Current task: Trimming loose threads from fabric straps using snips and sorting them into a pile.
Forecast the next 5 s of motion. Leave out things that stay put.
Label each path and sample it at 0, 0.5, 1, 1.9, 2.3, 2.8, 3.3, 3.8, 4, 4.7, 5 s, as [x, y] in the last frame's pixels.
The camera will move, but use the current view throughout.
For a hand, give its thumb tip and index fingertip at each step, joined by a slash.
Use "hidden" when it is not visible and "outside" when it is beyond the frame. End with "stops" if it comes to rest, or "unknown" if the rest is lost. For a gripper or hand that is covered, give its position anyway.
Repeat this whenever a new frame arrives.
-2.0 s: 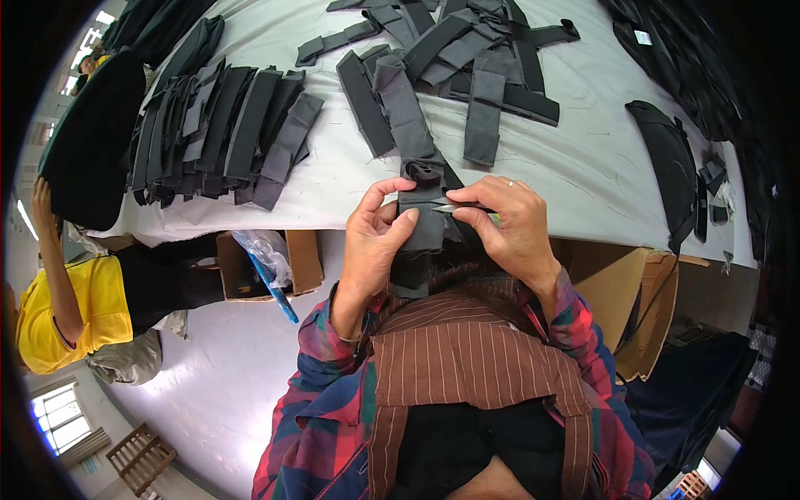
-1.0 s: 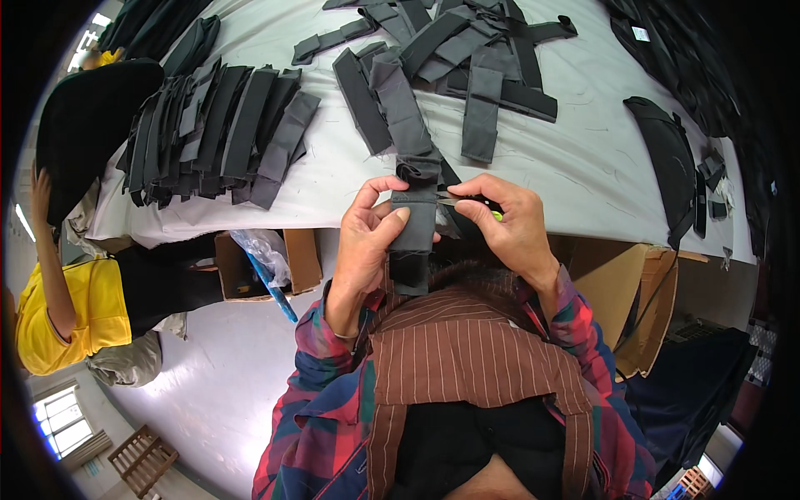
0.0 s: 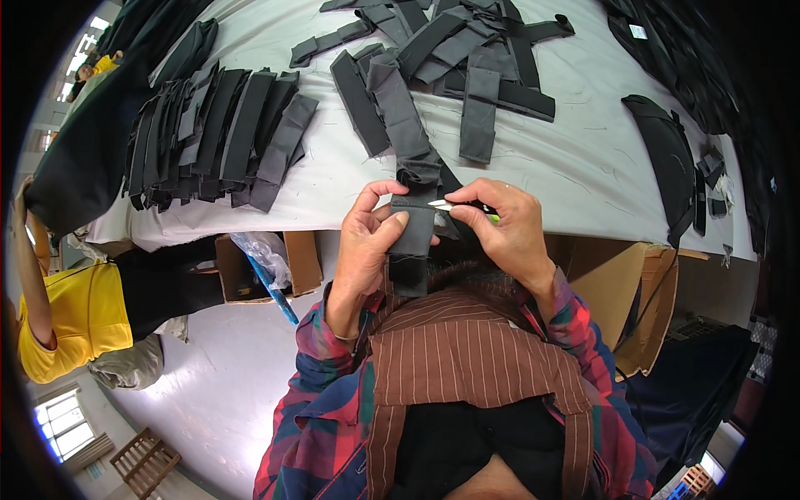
black thread snips with neon tassel: [460, 206] [457, 211] [471, 195] [449, 209] [460, 193] [439, 201] [471, 184] [461, 192] [492, 172] [502, 158] [469, 182]
dark gray fabric strap: [410, 234] [415, 243] [407, 230] [410, 227] [413, 238] [415, 239] [414, 240] [426, 243] [442, 219] [430, 213] [409, 194]
left hand: [402, 214]/[401, 188] [392, 202]/[409, 191] [411, 214]/[405, 192] [422, 217]/[383, 163] [409, 206]/[418, 203] [403, 203]/[416, 201] [418, 217]/[400, 180] [423, 241]/[430, 204] [403, 245]/[426, 262] [430, 252]/[405, 164] [397, 175]/[407, 161]
right hand: [460, 206]/[459, 196] [454, 204]/[449, 190] [453, 207]/[456, 213] [437, 213]/[438, 209] [454, 198]/[455, 179] [444, 206]/[444, 195] [451, 197]/[456, 171] [454, 182]/[455, 175] [467, 173]/[461, 173] [470, 161]/[465, 166] [445, 175]/[445, 169]

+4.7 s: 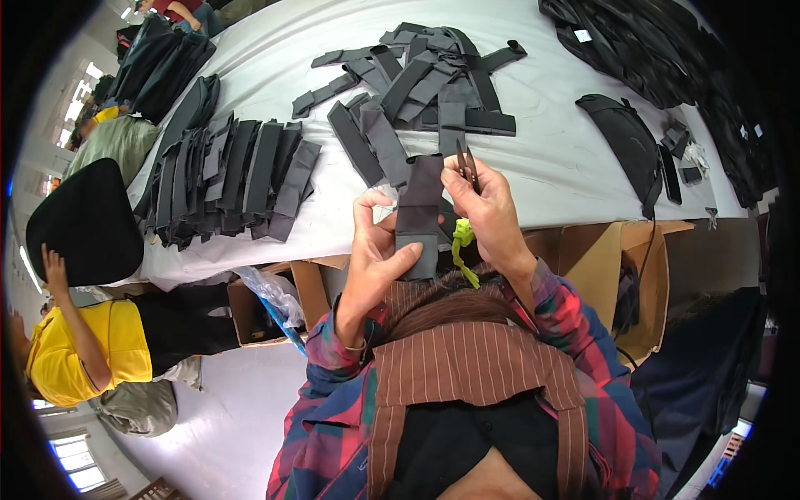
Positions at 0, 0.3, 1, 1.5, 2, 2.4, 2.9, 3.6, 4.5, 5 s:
black thread snips with neon tassel: [468, 166] [446, 189] [446, 134] [434, 141] [427, 147] [422, 150] [437, 158] [434, 163] [436, 170] [434, 171]
dark gray fabric strap: [420, 217] [403, 209] [415, 172] [417, 178] [416, 183] [413, 186] [407, 186] [407, 190] stops
left hand: [424, 248]/[397, 184] [392, 194]/[399, 184] [403, 155]/[412, 164] [406, 160]/[413, 169] [404, 164]/[411, 174] [403, 168]/[409, 175] [395, 168]/[402, 176] [397, 171]/[404, 179] stops
right hand: [444, 173]/[441, 178] [427, 187]/[426, 181] [443, 146]/[441, 124] [441, 147]/[431, 130] [441, 150]/[432, 139] [441, 151]/[433, 143] [450, 160]/[448, 151] [448, 164]/[441, 152] [450, 172]/[441, 161] [457, 165]/[441, 161]

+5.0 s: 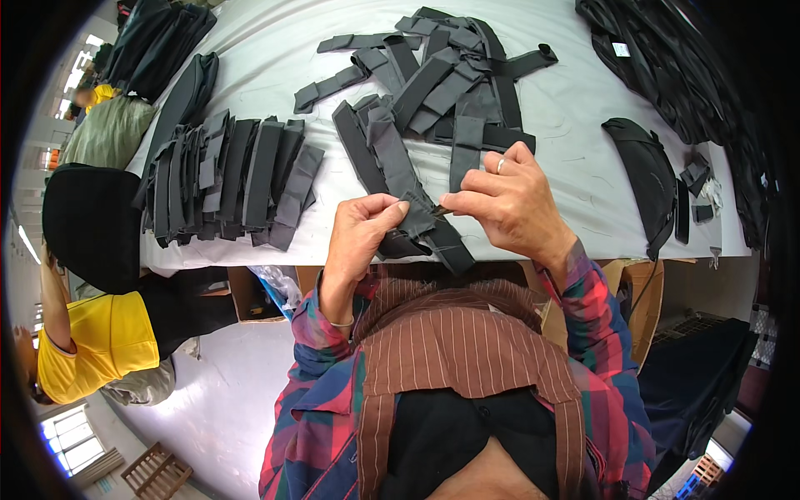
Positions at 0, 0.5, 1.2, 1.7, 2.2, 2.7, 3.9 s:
black thread snips with neon tassel: [442, 210] [443, 212] [463, 211] [443, 220] [432, 221] [448, 214] [448, 196]
dark gray fabric strap: [414, 222] [413, 222] [400, 193] [401, 190] [402, 191] [402, 197] [408, 191]
left hand: [405, 204]/[410, 211] [405, 204]/[410, 212] [402, 224]/[385, 221] [412, 218]/[389, 218] [411, 218]/[391, 217] [409, 218]/[382, 197] [413, 220]/[408, 199]
right hand: [468, 204]/[452, 202] [467, 204]/[450, 204] [457, 217]/[449, 199] [438, 228]/[441, 216] [431, 229]/[437, 216] [426, 223]/[428, 216] [444, 201]/[445, 188]

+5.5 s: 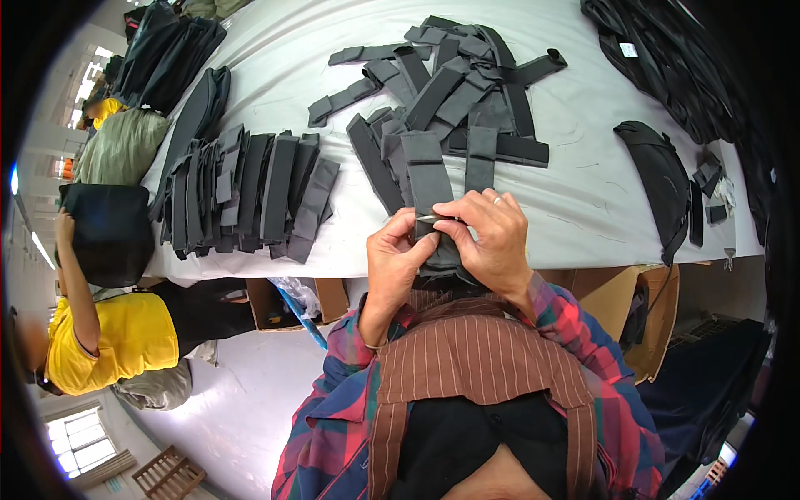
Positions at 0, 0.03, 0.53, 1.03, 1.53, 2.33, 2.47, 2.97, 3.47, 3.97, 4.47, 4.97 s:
black thread snips with neon tassel: [436, 219] [435, 217] [488, 188] [461, 214] [473, 205] [444, 239] [443, 238] [452, 237] [449, 239] [463, 219] [505, 191] [526, 199]
dark gray fabric strap: [431, 204] [431, 203] [420, 195] [420, 201] [423, 201] [365, 229] [370, 231] [376, 227] [379, 225] [440, 185] [461, 206] [478, 202]
left hand: [435, 235]/[437, 218] [435, 235]/[437, 218] [434, 242]/[430, 219] [418, 237]/[416, 197] [437, 246]/[431, 208] [403, 230]/[399, 237] [404, 231]/[405, 237] [405, 228]/[411, 219] [405, 228]/[408, 213] [444, 243]/[444, 213] [238, 443]/[214, 403] [408, 227]/[395, 175]
right hand: [443, 220]/[448, 212] [443, 219]/[448, 211] [463, 195]/[466, 162] [444, 218]/[444, 212] [451, 204]/[453, 200] [455, 245]/[458, 238] [455, 244]/[457, 237] [453, 243]/[453, 235] [453, 241]/[449, 237] [440, 229]/[452, 187] [482, 210]/[473, 181] [490, 211]/[485, 191]

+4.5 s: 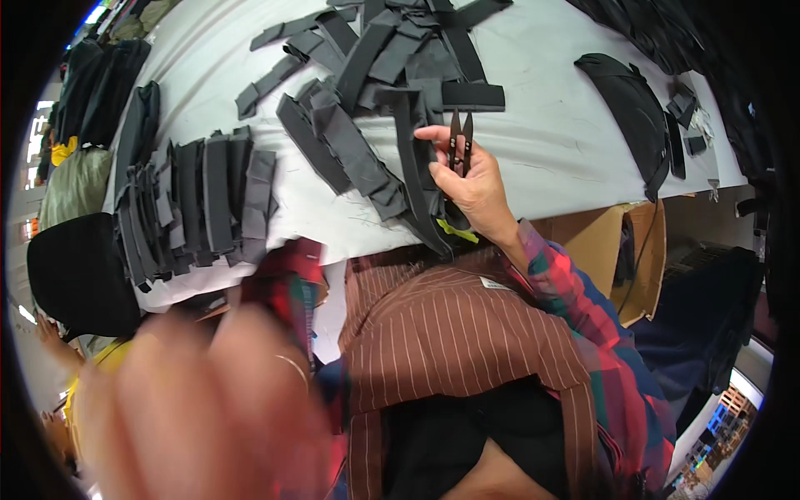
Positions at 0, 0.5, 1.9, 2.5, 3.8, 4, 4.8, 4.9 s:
black thread snips with neon tassel: [460, 144] [485, 150] [430, 208] [430, 197] [448, 172] [459, 164] [434, 183] [439, 178]
dark gray fabric strap: [414, 169] [433, 159] [385, 184] [374, 180] [385, 207] [373, 215] [132, 246] [134, 245]
left hand: [191, 488]/[155, 457] [341, 207]/[318, 151] [409, 221]/[391, 180] [399, 213]/[379, 178] [378, 246]/[386, 206] [380, 257]/[379, 212] [157, 215]/[140, 199] [153, 206]/[140, 191]
right hand: [437, 169]/[422, 139] [446, 168]/[436, 147] [431, 211]/[425, 197] [437, 206]/[434, 188] [451, 179]/[441, 168] [461, 172]/[452, 162] [439, 188]/[433, 179] [443, 185]/[438, 176]

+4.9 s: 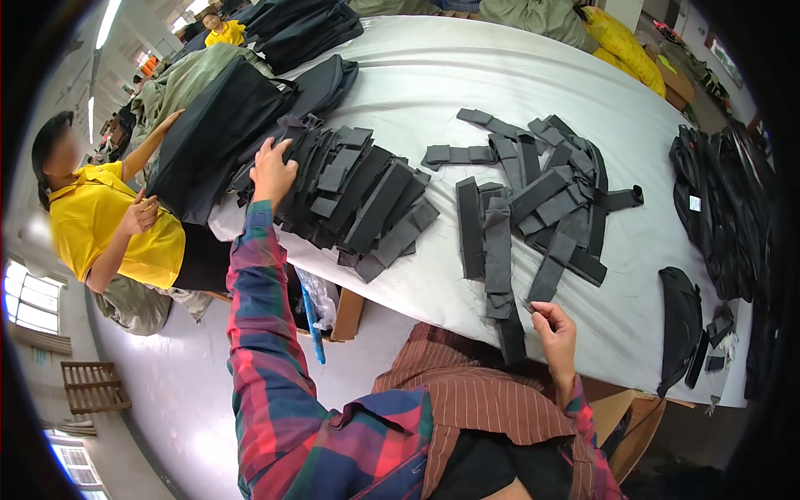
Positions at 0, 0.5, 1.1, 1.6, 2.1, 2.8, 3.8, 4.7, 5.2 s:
black thread snips with neon tassel: [532, 309] [536, 315] [534, 312] [533, 313] [533, 315] [473, 267] [571, 283] [589, 313] [547, 337]
dark gray fabric strap: [555, 260] [555, 260] [555, 260] [555, 260] [555, 260] [555, 260] [555, 260] [568, 285] [552, 276]
left hand: [291, 162]/[289, 140] [321, 159]/[321, 150] [322, 158]/[322, 152] [319, 156]/[317, 156] [309, 146]/[309, 145] [300, 140]/[305, 139] [403, 432]/[423, 445] [553, 292]/[542, 262] [546, 264]/[559, 273]
right hand: [533, 315]/[532, 307] [536, 321]/[535, 313] [535, 317]/[533, 309] [534, 318]/[532, 310] [532, 317]/[532, 310] [470, 273]/[466, 260] [562, 283]/[564, 274] [577, 319]/[592, 299] [544, 338]/[550, 315]

